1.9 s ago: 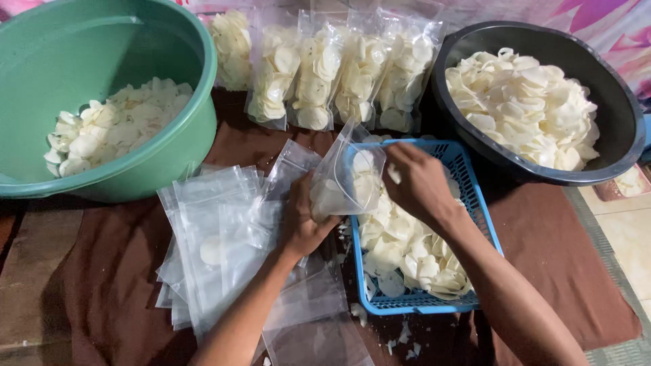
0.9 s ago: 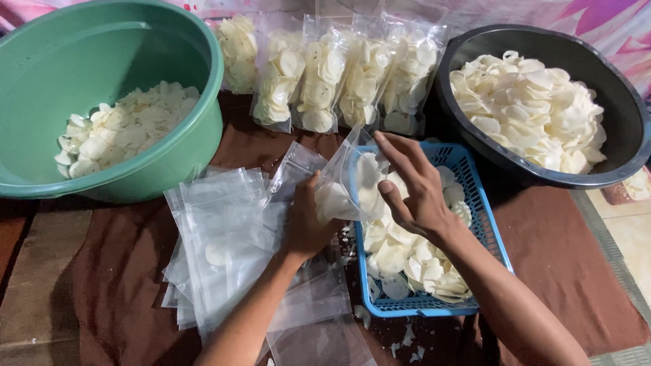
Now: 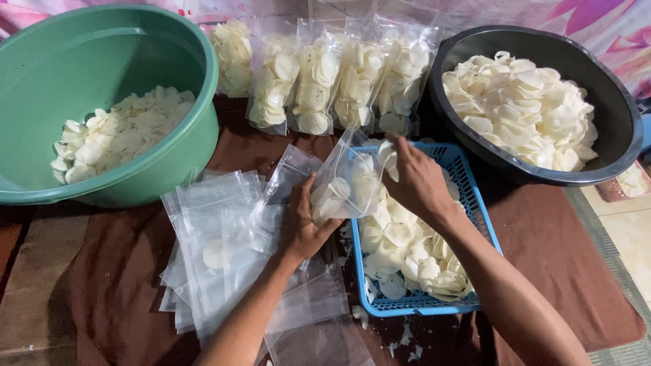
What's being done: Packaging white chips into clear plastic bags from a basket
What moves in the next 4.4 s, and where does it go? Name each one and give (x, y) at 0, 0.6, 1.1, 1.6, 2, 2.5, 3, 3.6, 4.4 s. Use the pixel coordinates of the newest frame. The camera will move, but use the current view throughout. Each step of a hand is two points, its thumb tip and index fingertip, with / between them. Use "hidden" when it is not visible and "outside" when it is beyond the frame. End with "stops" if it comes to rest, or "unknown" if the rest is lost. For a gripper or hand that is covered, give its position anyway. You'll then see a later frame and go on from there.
clear plastic bag with chips: (346, 182) (346, 182) (345, 181) (345, 181) (343, 183) (333, 187) (343, 180) (345, 183) (337, 180)
white chip: hidden hidden (385, 178) (385, 178) (374, 165) hidden hidden hidden hidden
small bunch of white chips: hidden hidden hidden hidden hidden (371, 173) (399, 149) hidden hidden
right hand: (385, 172)/(392, 138) (394, 153)/(380, 127) (386, 189)/(392, 167) (383, 186)/(391, 167) (369, 176)/(378, 140) (370, 186)/(374, 174) (412, 144)/(399, 144) (383, 195)/(367, 154) (373, 183)/(377, 174)

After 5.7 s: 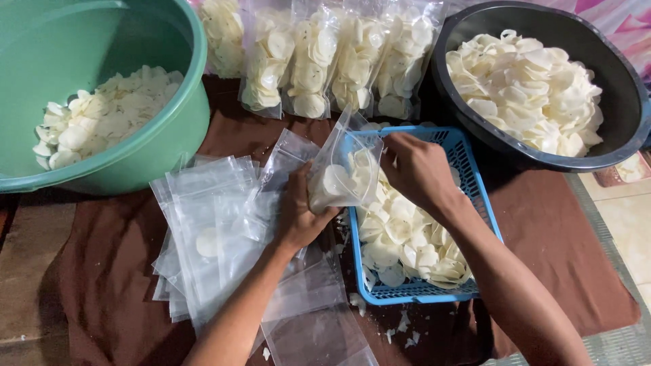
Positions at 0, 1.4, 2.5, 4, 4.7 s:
clear plastic bag with chips: (343, 168) (322, 170) (330, 159) (345, 169) (343, 170)
small bunch of white chips: hidden hidden (400, 143) (379, 156) (393, 160)
left hand: (342, 203)/(316, 161) (327, 205)/(313, 158) (344, 196)/(316, 161) (342, 206)/(314, 158) (340, 203)/(311, 157)
right hand: (385, 154)/(390, 156) (396, 128)/(384, 123) (389, 137)/(385, 117) (379, 142)/(387, 132) (416, 158)/(390, 143)

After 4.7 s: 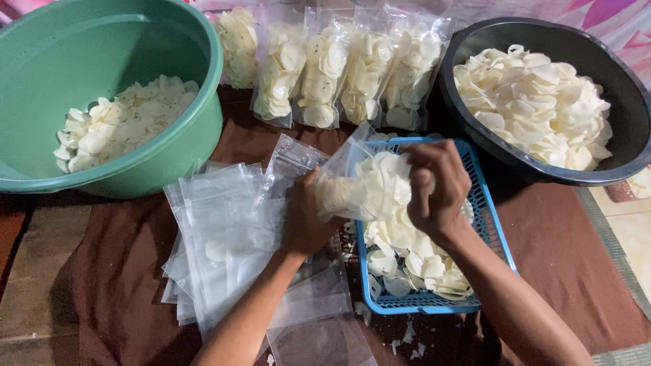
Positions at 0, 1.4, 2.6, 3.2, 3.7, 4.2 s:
small bunch of white chips: (401, 171) (374, 167) hidden hidden hidden hidden
small bunch of white chips: hidden hidden hidden (385, 167) (409, 139) (414, 160)
right hand: (423, 170)/(398, 155) (383, 171)/(384, 168) (385, 183)/(370, 148) (382, 175)/(381, 166) (419, 147)/(421, 157) (396, 145)/(407, 152)

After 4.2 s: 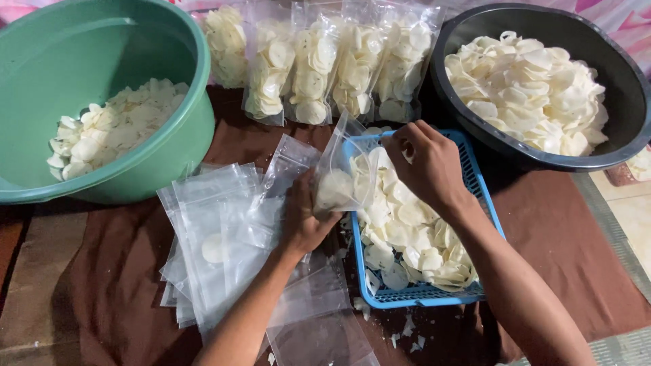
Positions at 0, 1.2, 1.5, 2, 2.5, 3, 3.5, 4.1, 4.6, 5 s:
clear plastic bag with chips: (344, 171) (344, 173) (317, 174) (340, 167) (345, 171) (335, 166) (342, 168) (343, 171) (331, 168) (336, 168)
white chip: hidden hidden hidden hidden hidden (380, 160) (364, 139) hidden hidden hidden
right hand: (388, 139)/(399, 145) (391, 152)/(357, 137) (399, 147)/(396, 132) (385, 140)/(389, 143) (394, 151)/(369, 144) (380, 164)/(384, 158) (384, 143)/(379, 142) (394, 143)/(374, 137) (400, 164)/(411, 163) (390, 162)/(395, 166)

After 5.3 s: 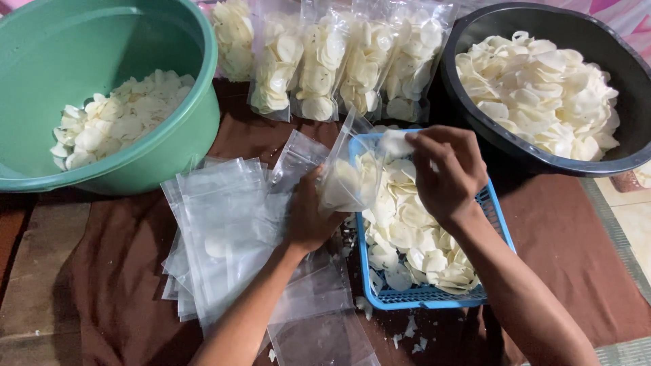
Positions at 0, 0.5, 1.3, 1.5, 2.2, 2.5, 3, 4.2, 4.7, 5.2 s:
clear plastic bag with chips: (350, 169) (328, 183) (343, 167) (343, 168) (350, 174) (351, 171) stops
white chip: hidden hidden (398, 161) (398, 161) (379, 144) hidden hidden hidden hidden hidden
white chip: hidden hidden hidden hidden hidden hidden hidden hidden (389, 177) (389, 141)
right hand: (421, 138)/(406, 137) (415, 130)/(396, 115) (399, 167)/(397, 159) (392, 164)/(393, 161) (389, 168)/(388, 165) (411, 142)/(396, 135) (400, 170)/(403, 174) (395, 137)/(392, 135) (385, 173)/(394, 175) (402, 154)/(404, 159)

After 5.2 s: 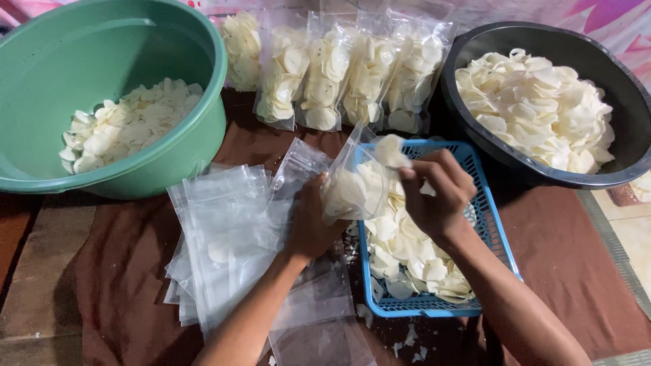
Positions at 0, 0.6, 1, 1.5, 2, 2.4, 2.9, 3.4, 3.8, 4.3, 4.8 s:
clear plastic bag with chips: (355, 180) (353, 178) (353, 178) (352, 178) (353, 179) (338, 174) (345, 174) (348, 172) stops
white chip: hidden hidden (399, 181) (403, 145) hidden hidden hidden hidden hidden hidden hidden
small bunch of white chips: hidden hidden hidden hidden hidden hidden (388, 171) (377, 168) (390, 149) hidden hidden
right hand: (403, 165)/(405, 169) (396, 152)/(396, 152) (403, 192)/(404, 173) (426, 144)/(417, 147) (413, 154)/(390, 148) (397, 158)/(395, 161) (394, 183)/(391, 181) (385, 186)/(382, 183) (400, 152)/(409, 163) (408, 147)/(413, 162) (383, 187)/(383, 186)

